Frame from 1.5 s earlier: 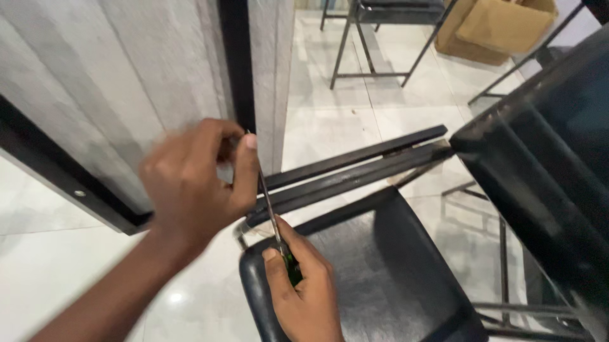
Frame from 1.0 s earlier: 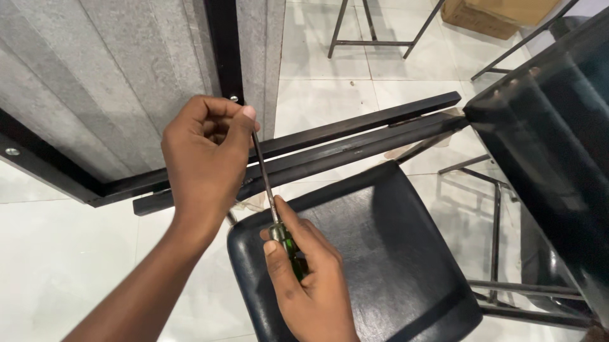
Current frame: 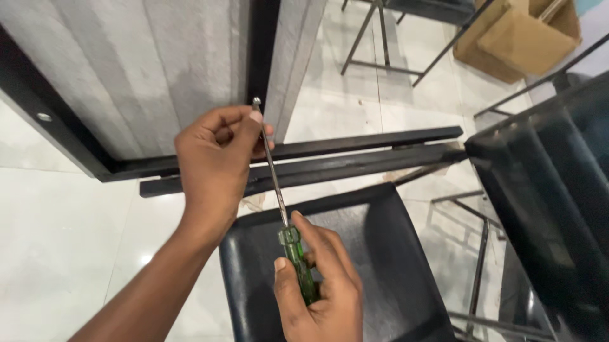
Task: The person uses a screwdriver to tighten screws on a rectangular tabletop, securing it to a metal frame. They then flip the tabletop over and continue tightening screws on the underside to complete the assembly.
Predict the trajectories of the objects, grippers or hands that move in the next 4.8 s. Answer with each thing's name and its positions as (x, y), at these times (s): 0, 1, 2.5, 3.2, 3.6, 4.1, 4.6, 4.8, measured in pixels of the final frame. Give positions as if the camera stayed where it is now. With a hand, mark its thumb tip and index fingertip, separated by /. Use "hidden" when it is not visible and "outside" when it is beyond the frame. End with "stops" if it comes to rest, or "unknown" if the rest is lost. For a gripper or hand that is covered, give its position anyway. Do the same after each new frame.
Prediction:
green-handled screwdriver: (286, 226) (283, 227) (283, 231) (271, 234) (266, 221) (291, 224) (281, 227) (286, 220)
left hand: (256, 116)/(262, 113) (251, 113)/(252, 116) (242, 117)/(247, 123) (243, 119)/(245, 125) (248, 117)/(251, 125) (248, 123)/(247, 124) (238, 126)/(243, 127) (230, 121)/(240, 121)
right hand: (284, 265)/(296, 215) (286, 272)/(291, 225) (298, 225)/(264, 211) (289, 232)/(256, 218) (260, 249)/(274, 216) (309, 229)/(284, 220) (289, 243)/(280, 227) (292, 242)/(267, 235)

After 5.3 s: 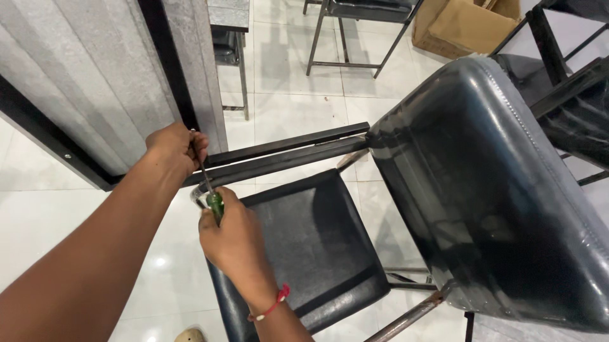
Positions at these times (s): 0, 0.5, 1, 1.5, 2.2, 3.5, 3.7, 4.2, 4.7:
green-handled screwdriver: (211, 191) (211, 189) (219, 192) (206, 184) (178, 187) (155, 179) (142, 186) (163, 190) (178, 196)
left hand: (185, 134)/(193, 132) (193, 139)/(202, 139) (194, 143)/(201, 139) (188, 137)/(199, 137) (191, 139)/(204, 139) (203, 141)/(205, 134) (205, 142)/(201, 135) (186, 138)/(190, 132) (187, 136)/(198, 138)
right hand: (210, 200)/(207, 200) (211, 200)/(202, 207) (237, 206)/(216, 202) (205, 207)/(218, 185) (180, 207)/(187, 195) (146, 220)/(163, 193) (139, 206)/(147, 185) (166, 206)/(164, 204) (173, 210)/(187, 197)

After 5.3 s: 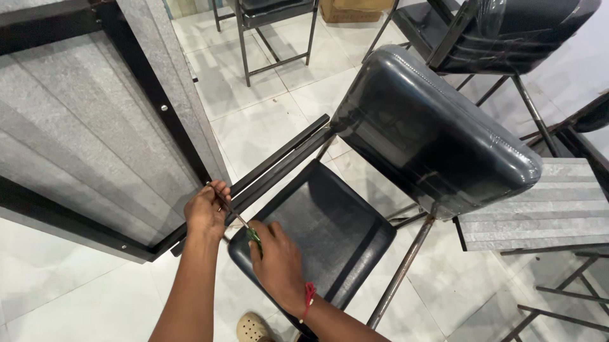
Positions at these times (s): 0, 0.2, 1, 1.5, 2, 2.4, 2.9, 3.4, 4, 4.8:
green-handled screwdriver: (246, 227) (245, 228) (240, 233) (234, 236) (231, 237) (232, 240) (238, 241) (242, 235) (246, 234) (247, 228)
right hand: (253, 245)/(251, 224) (252, 248)/(251, 225) (249, 237)/(238, 248) (239, 243)/(245, 246) (239, 260)/(247, 248) (233, 247)/(230, 253) (242, 249)/(242, 252) (251, 247)/(246, 243) (255, 242)/(249, 242) (255, 242)/(255, 230)

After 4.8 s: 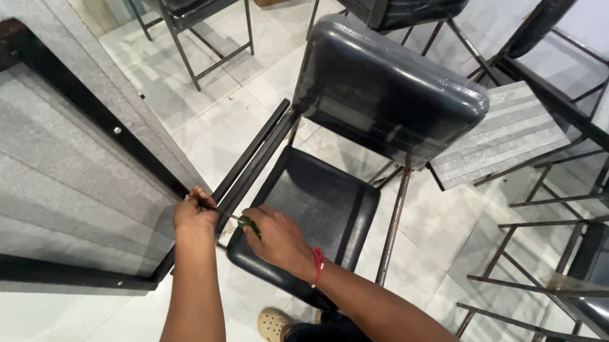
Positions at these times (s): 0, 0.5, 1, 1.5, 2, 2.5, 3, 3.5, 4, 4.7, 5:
green-handled screwdriver: (239, 219) (236, 223) (237, 226) (236, 223) (235, 224) (235, 228) (235, 240) (240, 267) (242, 305) outside outside
left hand: (191, 197)/(194, 190) (187, 195)/(195, 187) (191, 196)/(194, 190) (192, 196)/(191, 189) (190, 198)/(189, 190) (191, 195)/(197, 185) (186, 188)/(197, 182) (182, 204)/(182, 204) (164, 256)/(154, 277) outside outside
right hand: (250, 230)/(247, 219) (243, 228)/(241, 229) (248, 224)/(242, 232) (240, 229)/(244, 228) (252, 240)/(236, 221) (253, 246)/(242, 225) (237, 255)/(240, 256) (235, 292)/(251, 299) (241, 332)/(253, 321) outside outside

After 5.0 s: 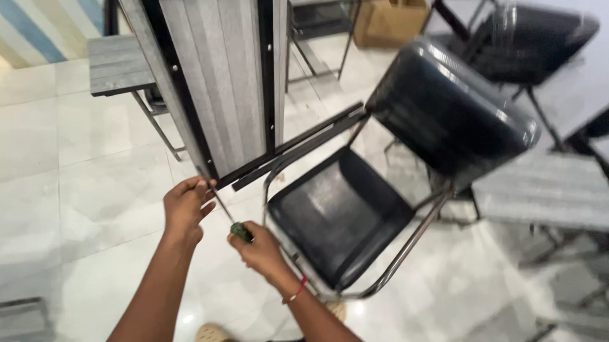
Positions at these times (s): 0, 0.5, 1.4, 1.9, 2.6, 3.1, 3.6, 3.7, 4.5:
green-handled screwdriver: (234, 223) (214, 215) (225, 213) (225, 206) (237, 205) (231, 206) (230, 206) (230, 205) (229, 197)
left hand: (203, 184)/(207, 181) (198, 171)/(201, 170) (216, 175)/(222, 172) (221, 166)/(224, 170) (220, 168)/(225, 172) (213, 171)/(217, 174) (217, 170)/(220, 173) (217, 171)/(220, 173) (213, 163)/(214, 164)
right hand: (227, 238)/(233, 243) (211, 226)/(214, 225) (227, 222)/(229, 214) (223, 217)/(230, 208) (238, 217)/(243, 206) (230, 215)/(235, 205) (228, 217)/(235, 205) (229, 216)/(236, 204) (236, 198)/(223, 197)

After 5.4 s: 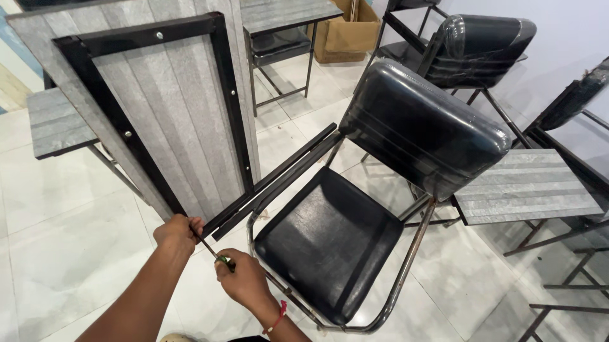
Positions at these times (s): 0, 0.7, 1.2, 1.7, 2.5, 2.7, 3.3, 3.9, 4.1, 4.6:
left hand: (185, 220)/(191, 219) (186, 220)/(194, 218) (189, 220)/(196, 219) (188, 224)/(194, 221) (172, 207)/(169, 199) (175, 209)/(170, 200) (175, 208)/(170, 199) (193, 217)/(196, 221) (188, 218)/(192, 220) (188, 215)/(192, 217)

